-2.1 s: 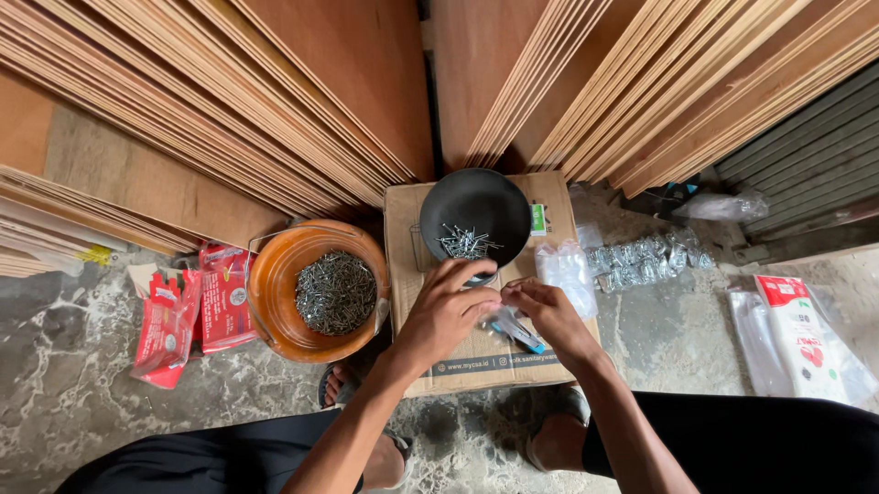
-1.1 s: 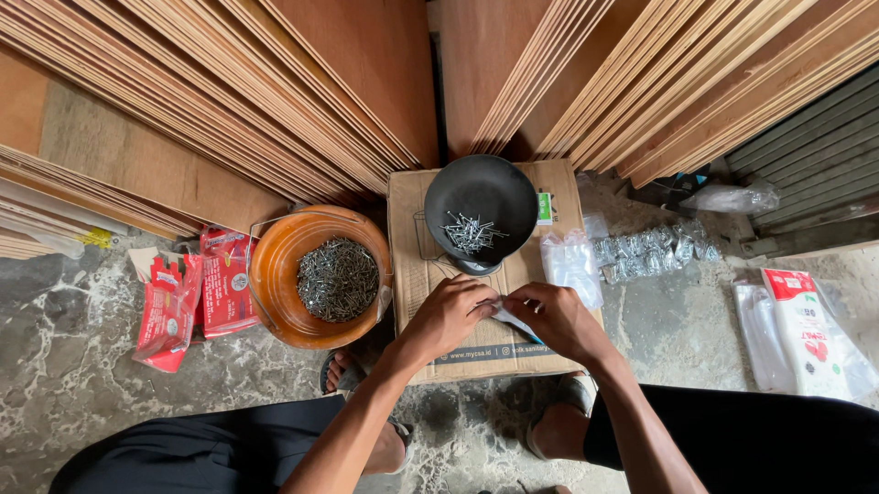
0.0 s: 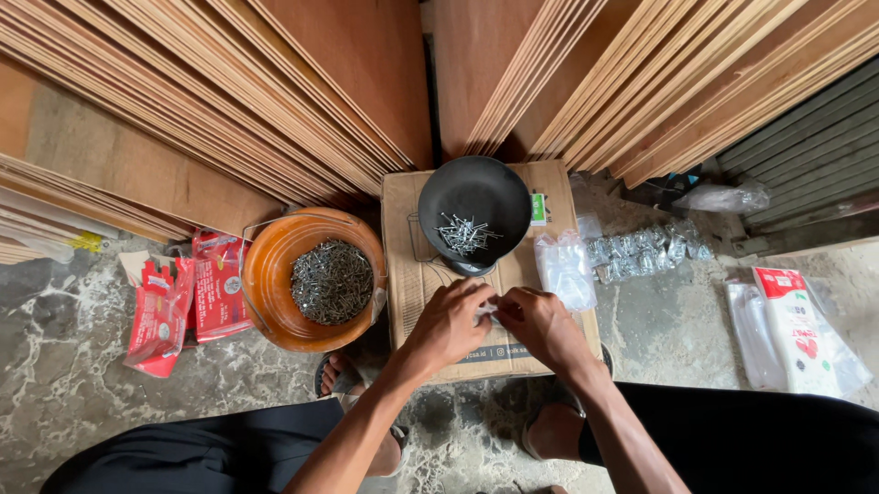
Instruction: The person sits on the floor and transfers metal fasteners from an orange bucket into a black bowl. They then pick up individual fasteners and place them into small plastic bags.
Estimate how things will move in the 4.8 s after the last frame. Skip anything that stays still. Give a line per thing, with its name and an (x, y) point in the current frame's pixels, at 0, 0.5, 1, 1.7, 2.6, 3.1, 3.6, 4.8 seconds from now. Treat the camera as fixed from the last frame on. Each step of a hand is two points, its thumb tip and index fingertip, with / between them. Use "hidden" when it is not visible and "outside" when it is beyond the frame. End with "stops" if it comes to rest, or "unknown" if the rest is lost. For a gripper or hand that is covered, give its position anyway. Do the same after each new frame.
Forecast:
left hand: (489, 316)/(492, 308) (477, 328)/(480, 306) (474, 326)/(469, 290) (487, 305)/(492, 309) (504, 300)/(494, 301) (487, 310)/(483, 306) (477, 318)/(481, 313) (478, 307)/(480, 304)
right hand: (497, 313)/(501, 314) (495, 313)/(489, 311) (495, 314)/(489, 311) (496, 308)/(491, 313) (498, 287)/(492, 294) (497, 302)/(503, 310) (493, 305)/(497, 310) (493, 307)/(492, 300)

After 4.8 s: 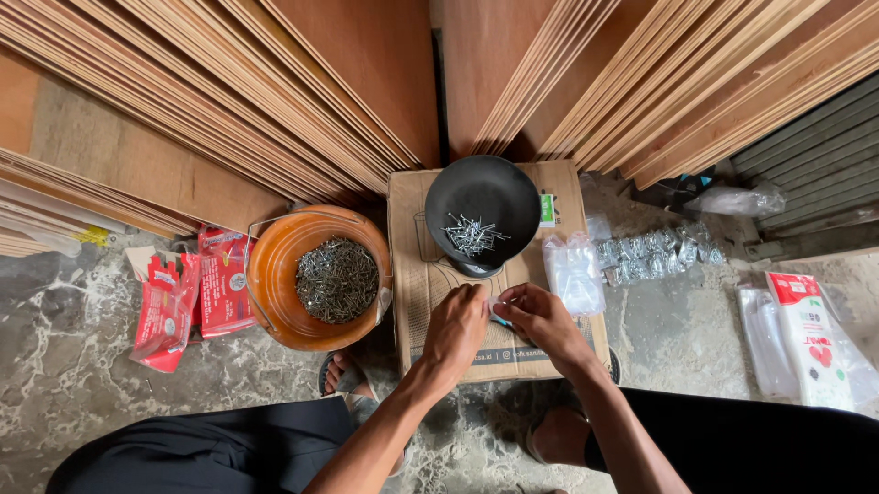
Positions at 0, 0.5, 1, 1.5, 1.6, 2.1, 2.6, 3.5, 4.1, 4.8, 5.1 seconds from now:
left hand: (483, 309)/(485, 306) (487, 304)/(493, 306) (488, 311)/(490, 318) (478, 309)/(483, 315) (478, 310)/(484, 314) (473, 310)/(472, 307) (464, 306)/(476, 311) (464, 303)/(476, 305) (462, 308)/(472, 313) (459, 310)/(466, 314) (452, 302)/(457, 309)
right hand: (499, 309)/(498, 302) (510, 302)/(503, 303) (509, 298)/(502, 306) (492, 309)/(495, 300) (489, 308)/(491, 302) (498, 309)/(491, 303) (499, 308)/(497, 295) (496, 319)/(492, 310) (488, 246)/(479, 234) (461, 239)/(461, 238) (475, 231)/(470, 227)

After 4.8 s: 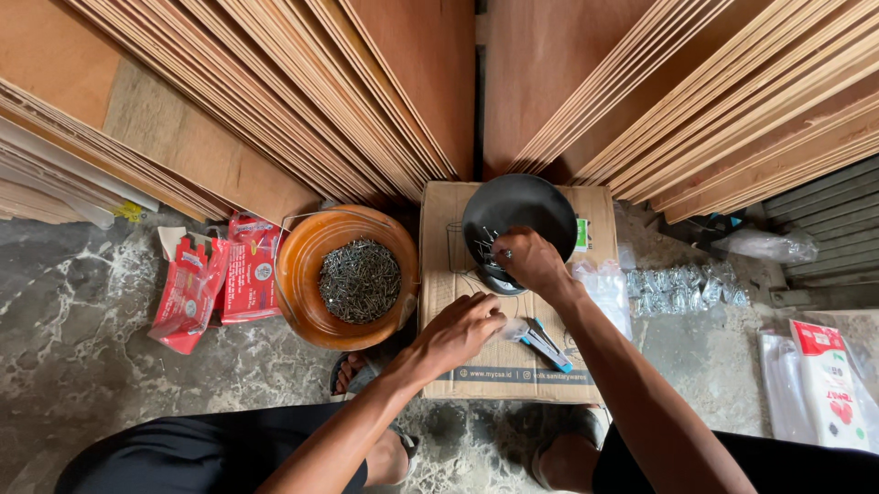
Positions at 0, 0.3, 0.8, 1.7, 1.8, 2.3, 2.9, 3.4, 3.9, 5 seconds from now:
right hand: (495, 257)/(494, 256) (512, 251)/(507, 246) (525, 317)/(526, 317) (524, 333)/(522, 333) (526, 324)/(524, 322) (527, 327)/(525, 324) (495, 258)/(502, 258) (512, 252)/(520, 263) (536, 265)/(531, 263) (520, 318)/(521, 317)

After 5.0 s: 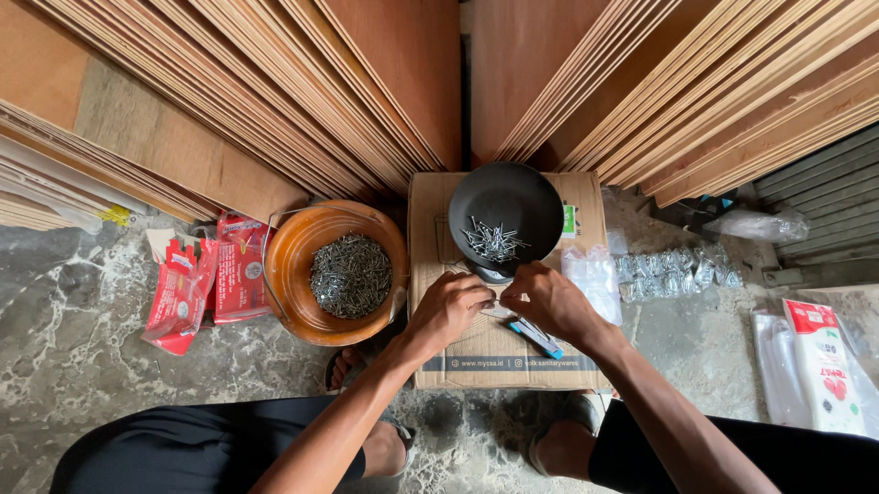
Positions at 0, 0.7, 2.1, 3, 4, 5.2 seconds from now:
right hand: (507, 304)/(508, 303) (499, 253)/(497, 251) (509, 254)/(508, 256) (510, 310)/(506, 307) (505, 251)/(505, 249) (506, 309)/(500, 310)

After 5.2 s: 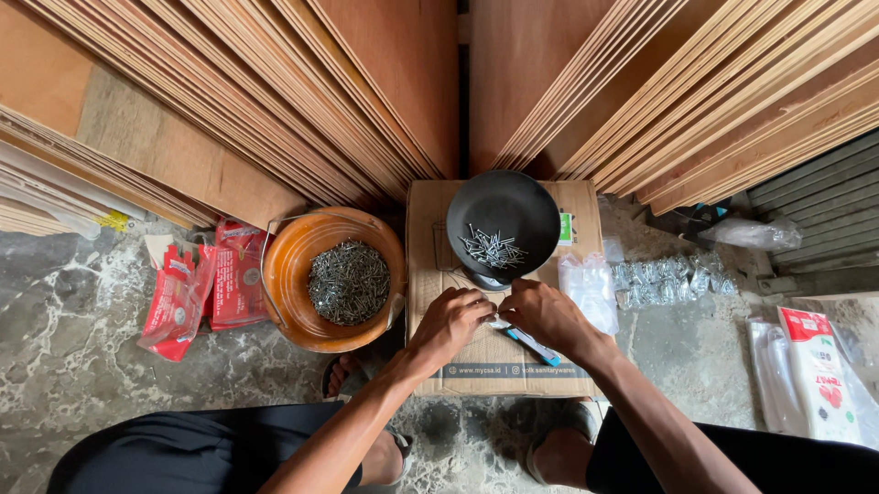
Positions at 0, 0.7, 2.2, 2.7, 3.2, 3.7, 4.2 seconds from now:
right hand: (505, 317)/(499, 318) (501, 260)/(495, 246) (495, 263)/(495, 263) (503, 260)/(508, 258) (500, 316)/(507, 319) (497, 322)/(498, 320) (519, 260)/(514, 256)

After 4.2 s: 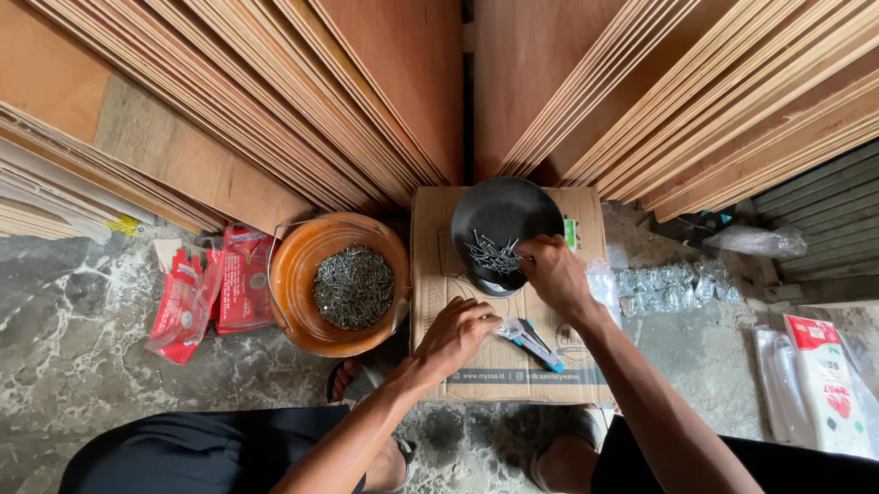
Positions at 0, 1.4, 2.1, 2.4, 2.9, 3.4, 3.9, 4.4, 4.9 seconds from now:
right hand: (522, 264)/(517, 259) (519, 262)/(520, 259) (505, 326)/(501, 321) (505, 326)/(501, 321) (508, 323)/(502, 325) (514, 326)/(515, 335) (523, 330)/(522, 332) (516, 306)/(515, 307) (504, 267)/(503, 266)

